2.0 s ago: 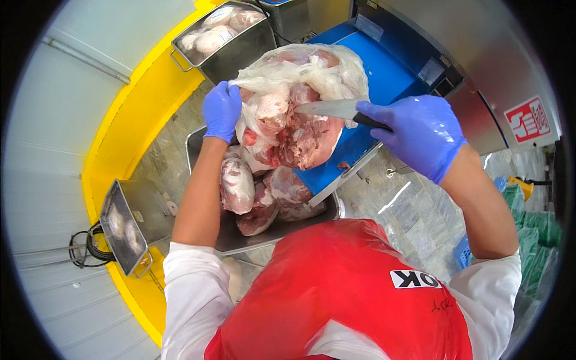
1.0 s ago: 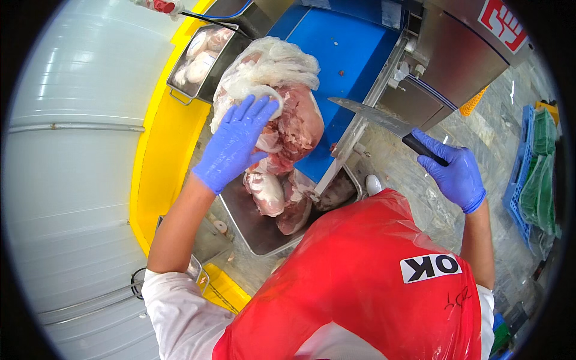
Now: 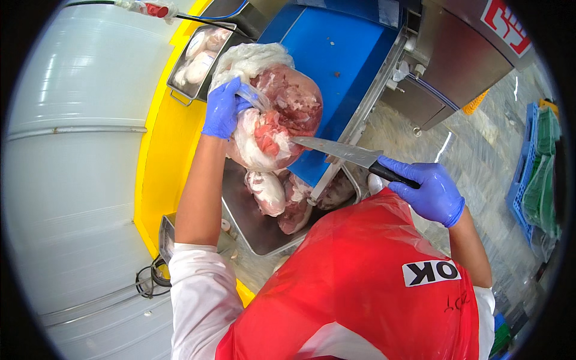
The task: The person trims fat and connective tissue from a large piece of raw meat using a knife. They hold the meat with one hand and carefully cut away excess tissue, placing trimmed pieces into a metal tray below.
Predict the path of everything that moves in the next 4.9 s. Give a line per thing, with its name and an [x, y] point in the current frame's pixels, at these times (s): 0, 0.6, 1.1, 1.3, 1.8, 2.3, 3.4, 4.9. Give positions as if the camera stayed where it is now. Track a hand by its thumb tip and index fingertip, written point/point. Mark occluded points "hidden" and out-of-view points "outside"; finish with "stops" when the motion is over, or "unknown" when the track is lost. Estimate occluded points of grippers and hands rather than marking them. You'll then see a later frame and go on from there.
black-handled knife: [357, 156] [326, 175] [352, 156] [369, 147] [368, 133] [294, 104] [337, 113] [332, 96]
large piece of raw meat: [275, 115] [274, 116] [278, 115] [280, 120] [280, 117] [286, 108] [278, 110] [286, 111]
translucent plastic wrap: [248, 65] [250, 70] [239, 82] [237, 89] [241, 107] [246, 99] [242, 105] [251, 96]
left hand: [237, 78]/[245, 83] [247, 92]/[230, 70] [244, 94]/[225, 82] [255, 110]/[228, 91] [250, 110]/[219, 104] [250, 106]/[232, 98] [236, 112]/[226, 104] [237, 106]/[229, 97]
right hand: [392, 189]/[383, 160] [370, 205]/[353, 181] [387, 190]/[375, 161] [399, 180]/[391, 151] [407, 179]/[396, 148] [334, 118]/[321, 98] [360, 144]/[352, 121] [363, 119]/[344, 94]

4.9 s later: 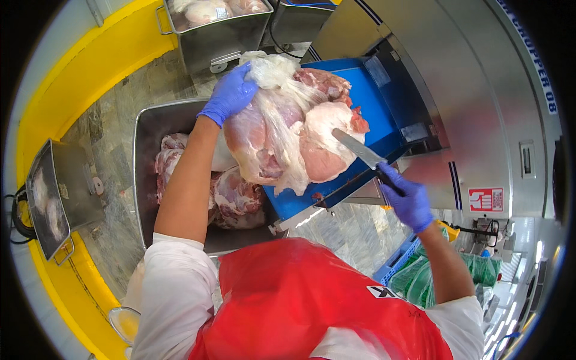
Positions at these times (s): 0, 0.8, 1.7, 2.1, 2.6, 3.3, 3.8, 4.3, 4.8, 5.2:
black-handled knife: [368, 157] [382, 188] [439, 184] [353, 178] [393, 188] [333, 182] [327, 182] [343, 187] [346, 170] [386, 157]
translucent plastic wrap: [273, 85] [269, 80] [271, 85] [267, 82] [267, 81] [263, 81] [258, 87] [261, 96] [249, 95] [262, 89]
left hand: [255, 82]/[248, 65] [249, 72]/[248, 59] [252, 74]/[249, 61] [243, 73]/[243, 61] [248, 70]/[249, 61] [241, 71]/[247, 63] [278, 145]/[288, 124] [261, 179]/[262, 170] [278, 81]/[255, 49] [269, 80]/[249, 53]
right hand: [380, 189]/[381, 164] [399, 229]/[406, 208] [453, 217]/[447, 194] [363, 216]/[367, 195] [413, 234]/[416, 211] [334, 219]/[340, 200] [326, 214]/[333, 195] [348, 220]/[355, 198] [368, 212]/[368, 189] [410, 193]/[409, 169]

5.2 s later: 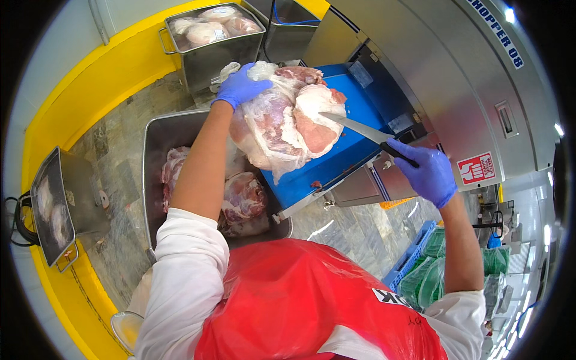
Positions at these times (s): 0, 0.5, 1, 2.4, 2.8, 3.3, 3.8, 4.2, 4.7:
black-handled knife: [372, 134] [368, 111] [358, 144] [354, 174] [367, 170] [359, 165] [379, 174] [383, 143] [377, 111]
large piece of raw meat: [286, 119] [286, 125] [286, 125] [284, 116] [285, 116] [283, 118] [286, 125] [295, 134] [290, 132]
translucent plastic wrap: [264, 94] [266, 95] [268, 94] [244, 94] [245, 94] [244, 93] [249, 97] [271, 105] [265, 110]
left hand: [269, 85]/[252, 65] [264, 89]/[257, 79] [263, 84]/[261, 76] [284, 101]/[282, 98] [293, 94]/[284, 87] [279, 69]/[272, 75] [289, 79]/[285, 79] [263, 84]/[256, 84] [253, 83]/[253, 91]
right hand: [397, 163]/[393, 143] [399, 123]/[387, 109] [378, 169]/[373, 148] [360, 212]/[366, 194] [372, 208]/[381, 188] [369, 203]/[375, 181] [396, 208]/[398, 185] [408, 167]/[403, 150] [409, 119]/[400, 111]

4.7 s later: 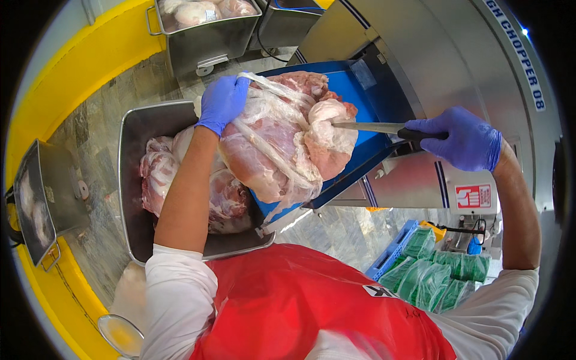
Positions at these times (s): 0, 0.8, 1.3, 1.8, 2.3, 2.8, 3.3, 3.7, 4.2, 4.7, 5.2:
black-handled knife: [390, 129] [392, 181] [402, 156] [380, 159] [369, 181] [372, 173] [362, 179] [357, 188] [369, 187] [398, 171] [383, 158]
large piece of raw meat: [284, 135] [286, 141] [287, 150] [287, 151] [284, 150] [281, 144] [292, 144] [295, 147] [292, 140] stops
translucent plastic wrap: [256, 108] [267, 101] [270, 108] [265, 113] [268, 107] [264, 100] [270, 104] [271, 109] [265, 101] [268, 103] [268, 105]
left hand: [246, 77]/[245, 84] [268, 71]/[262, 77] [275, 78]/[269, 84] [275, 80]/[269, 89] [277, 71]/[266, 80] [268, 68]/[257, 76] [266, 74]/[259, 84] [263, 72]/[257, 84] [252, 72]/[247, 83] [261, 72]/[254, 82] [262, 71]/[258, 80]
right hand: [424, 144]/[413, 132] [412, 223]/[412, 199] [436, 172]/[424, 159] [406, 176]/[395, 162] [380, 215]/[383, 190] [390, 199]/[386, 179] [363, 214]/[370, 189] [351, 219]/[362, 197] [374, 227]/[381, 205] [426, 199]/[417, 178] [409, 178]/[398, 161]

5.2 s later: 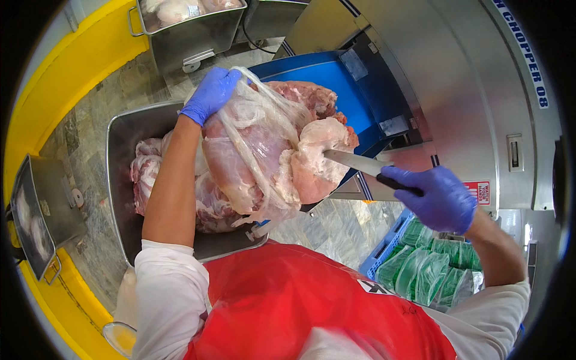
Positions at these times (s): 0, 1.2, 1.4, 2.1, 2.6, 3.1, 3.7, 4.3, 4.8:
black-handled knife: [371, 167] [335, 185] [331, 178] [348, 202] [365, 219] [371, 213] [355, 174] [318, 179] [346, 211]
large piece of raw meat: [275, 146] [275, 145] [270, 141] [282, 152] [279, 149] [276, 144] [267, 137] [272, 141] [273, 138]
translucent plastic wrap: [248, 106] [233, 97] [233, 102] [238, 122] [245, 130] [242, 119] [233, 116] [235, 119] [232, 113]
left hand: [238, 70]/[236, 80] [211, 81]/[211, 87] [219, 83]/[223, 68] [257, 141]/[246, 148] [250, 106]/[237, 114] [246, 94]/[240, 75] [236, 97]/[233, 72] [235, 99]/[230, 76] [237, 92]/[237, 78]
right hand: [399, 191]/[388, 170] [329, 215]/[340, 194] [326, 207]/[335, 186] [347, 243]/[359, 221] [372, 260]/[379, 240] [396, 250]/[392, 228] [383, 213]/[371, 186] [320, 223]/[329, 197] [356, 253]/[362, 232]

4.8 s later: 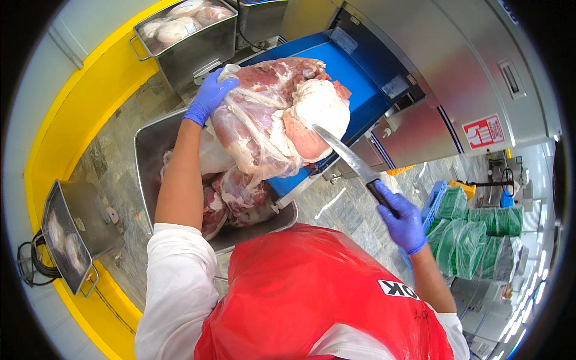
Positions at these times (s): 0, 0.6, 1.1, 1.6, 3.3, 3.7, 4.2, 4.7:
black-handled knife: [358, 166] [370, 138] [361, 159] [354, 150] [363, 153] [359, 167] [322, 176] [332, 176]
left hand: [237, 81]/[236, 71] [241, 80]/[241, 70] [242, 81]/[240, 71] [232, 89]/[228, 82] [235, 85]/[234, 78] stops
right hand: [377, 207]/[378, 183] [413, 167]/[398, 147] [389, 195]/[378, 168] [375, 187]/[367, 160] [401, 183]/[385, 160] [385, 202]/[376, 176] [323, 208]/[329, 189] [333, 212]/[340, 191]

